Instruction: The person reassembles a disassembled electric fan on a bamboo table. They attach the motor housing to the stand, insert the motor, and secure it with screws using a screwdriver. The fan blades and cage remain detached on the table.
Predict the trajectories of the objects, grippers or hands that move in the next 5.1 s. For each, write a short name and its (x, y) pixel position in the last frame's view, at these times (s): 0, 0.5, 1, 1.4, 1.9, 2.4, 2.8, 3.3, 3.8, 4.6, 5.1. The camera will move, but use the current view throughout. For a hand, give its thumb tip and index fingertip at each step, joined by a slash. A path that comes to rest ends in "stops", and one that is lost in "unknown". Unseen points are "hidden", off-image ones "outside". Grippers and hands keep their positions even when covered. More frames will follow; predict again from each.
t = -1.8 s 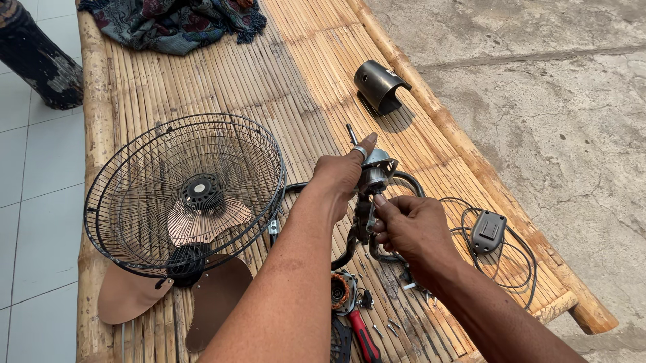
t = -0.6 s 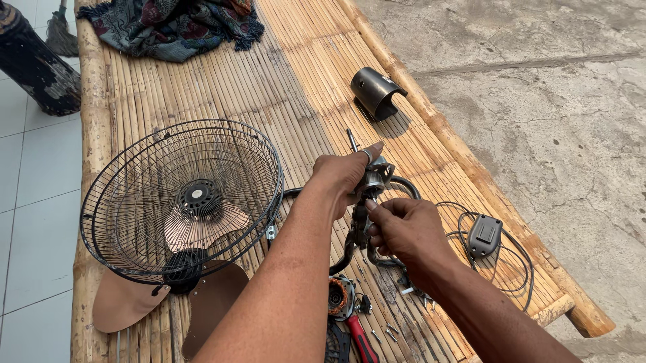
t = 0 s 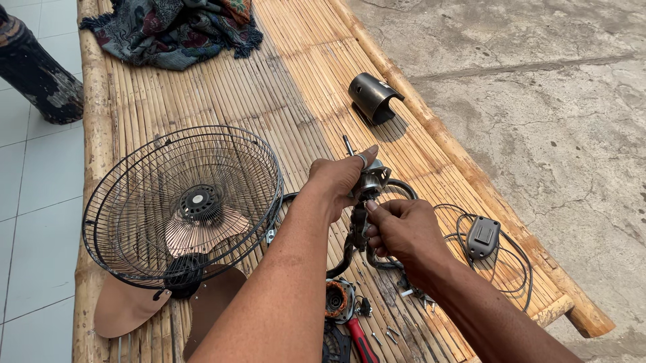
left hand: (373, 151)/(367, 169) (373, 152)/(365, 172) (375, 153)/(368, 170) (375, 153)/(365, 171) (374, 151)/(366, 171) (373, 152)/(365, 176) (372, 152)/(365, 177) (372, 150)/(364, 176) (373, 150)/(365, 176) (374, 154)/(362, 181) (374, 153)/(359, 181)
right hand: (369, 207)/(365, 221) (375, 202)/(366, 219) (372, 214)/(369, 235) (368, 210)/(367, 227) (371, 201)/(360, 220) (357, 189)/(371, 193) (368, 184)/(364, 197) (371, 182)/(360, 197) (377, 179)/(356, 198) (364, 185)/(365, 191) (363, 188)/(367, 195)

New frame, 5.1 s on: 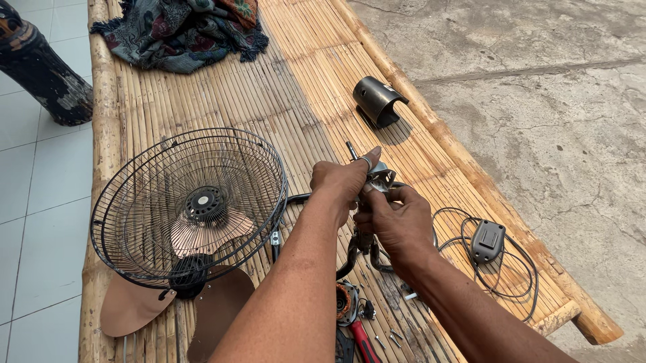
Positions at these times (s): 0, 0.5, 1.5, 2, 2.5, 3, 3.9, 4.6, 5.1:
metal rotor with shaft: (376, 189) (374, 190) (375, 187) (376, 191) (378, 206) (375, 200) (376, 197) (376, 191) (375, 187)
left hand: (379, 156)/(363, 184) (377, 154)/(362, 179) (384, 159)/(356, 185) (385, 159)/(360, 185) (385, 154)/(347, 178) (386, 155)/(358, 177) (387, 156)/(358, 177) (391, 157)/(370, 180) (391, 159)/(371, 180)
right hand: (368, 190)/(371, 197) (357, 194)/(361, 209) (361, 191)/(360, 208) (366, 188)/(360, 206) (376, 199)/(365, 216) (384, 183)/(363, 204) (366, 200)/(363, 213) (387, 179)/(371, 191) (389, 175)/(372, 190)

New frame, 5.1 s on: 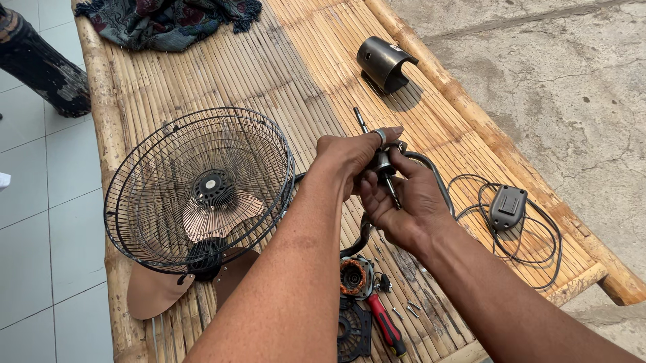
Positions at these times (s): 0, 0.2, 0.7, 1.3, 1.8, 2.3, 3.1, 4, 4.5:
metal rotor with shaft: (381, 163) (379, 165) (378, 165) (382, 174) (382, 184) (381, 170) (385, 170) (383, 168) (392, 186)
left hand: (396, 132)/(376, 156) (395, 137)/(373, 160) (394, 133)/(358, 158) (389, 138)/(356, 161) (398, 136)/(368, 159) (398, 137)/(368, 159) (402, 136)/(369, 158) (400, 135)/(366, 162) (403, 132)/(361, 157)
right hand: (395, 149)/(377, 167) (388, 148)/(374, 165) (367, 149)/(368, 175) (374, 174)/(368, 197) (390, 174)/(372, 190) (379, 150)/(368, 169) (379, 149)/(368, 167) (390, 149)/(375, 168) (413, 170)/(377, 192)

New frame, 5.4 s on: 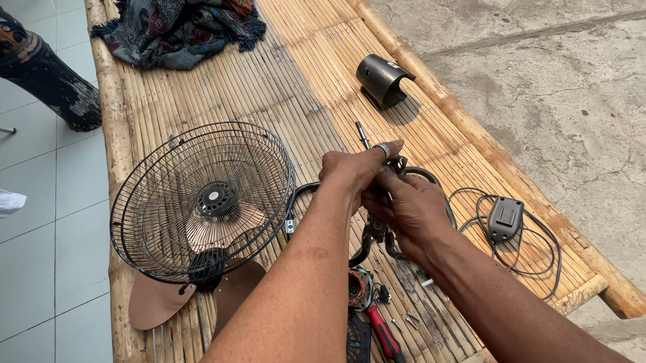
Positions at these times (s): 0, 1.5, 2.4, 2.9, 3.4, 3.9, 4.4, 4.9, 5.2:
metal rotor with shaft: (380, 178) (378, 177) (373, 182) (373, 183) (367, 185) (379, 188) (389, 186) (385, 188) (378, 193)
left hand: (397, 149)/(371, 170) (398, 141)/(368, 165) (400, 145)/(363, 167) (400, 142)/(358, 164) (397, 144)/(359, 167) (384, 147)/(369, 175) (386, 141)/(368, 167) (390, 137)/(374, 166) (352, 200)/(329, 214)
right hand: (381, 174)/(379, 182) (396, 165)/(374, 183) (393, 166)/(377, 186) (399, 164)/(378, 184) (392, 166)/(374, 186) (388, 167)/(378, 184) (398, 162)/(382, 174) (393, 158)/(380, 174) (413, 224)/(395, 234)

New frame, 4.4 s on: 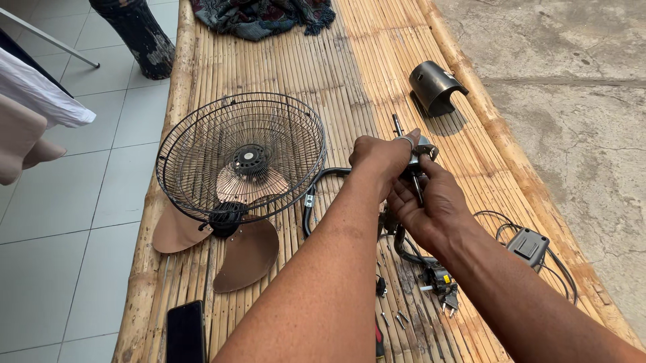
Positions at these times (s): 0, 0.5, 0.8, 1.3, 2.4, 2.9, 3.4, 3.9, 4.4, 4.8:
motor stator with copper coil and housing: hidden hidden hidden hidden (371, 272) (381, 267) (399, 265) (422, 247) (417, 250) (418, 256)
left hand: (420, 133)/(396, 155) (425, 130)/(402, 156) (372, 180)/(347, 190) (350, 236)/(356, 236) (297, 280)/(305, 278) (340, 246)/(333, 246) (386, 229)/(395, 252) (396, 210)/(405, 238) (399, 214)/(414, 241) (425, 249)/(418, 248)
right hand: (425, 156)/(407, 164) (422, 150)/(406, 163) (424, 218)/(404, 225) (373, 236)/(357, 240) (369, 294)/(381, 257) (366, 294)/(394, 255) (392, 304)/(410, 242) (444, 253)/(439, 234) (432, 230)/(433, 226) (433, 232)/(427, 237)

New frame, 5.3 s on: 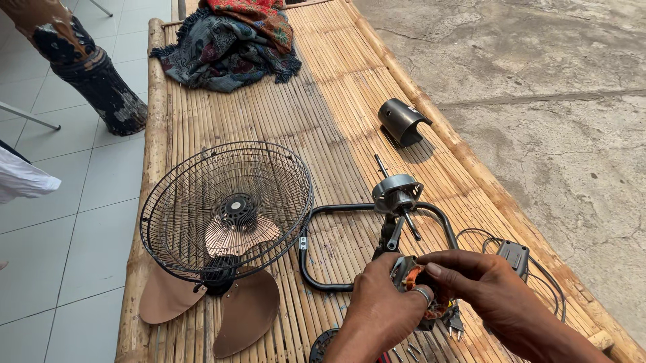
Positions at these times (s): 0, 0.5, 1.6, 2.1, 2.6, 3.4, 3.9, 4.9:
motor stator with copper coil and housing: (416, 284) (419, 285) (427, 263) (429, 262) (430, 252) (415, 234) (409, 232) (412, 228)
left hand: (427, 296)/(410, 277) (418, 293)/(396, 266) (397, 244)/(430, 252) (408, 231)/(419, 252) (413, 232)/(411, 249) (419, 177)/(404, 169) (407, 186)/(400, 165) (405, 170)/(402, 170)
right hand: (432, 268)/(423, 271) (463, 256)/(448, 261) (442, 291)/(434, 248) (448, 262)/(433, 253) (453, 245)/(423, 243) (441, 220)/(412, 224) (431, 216)/(407, 225) (428, 214)/(409, 218)

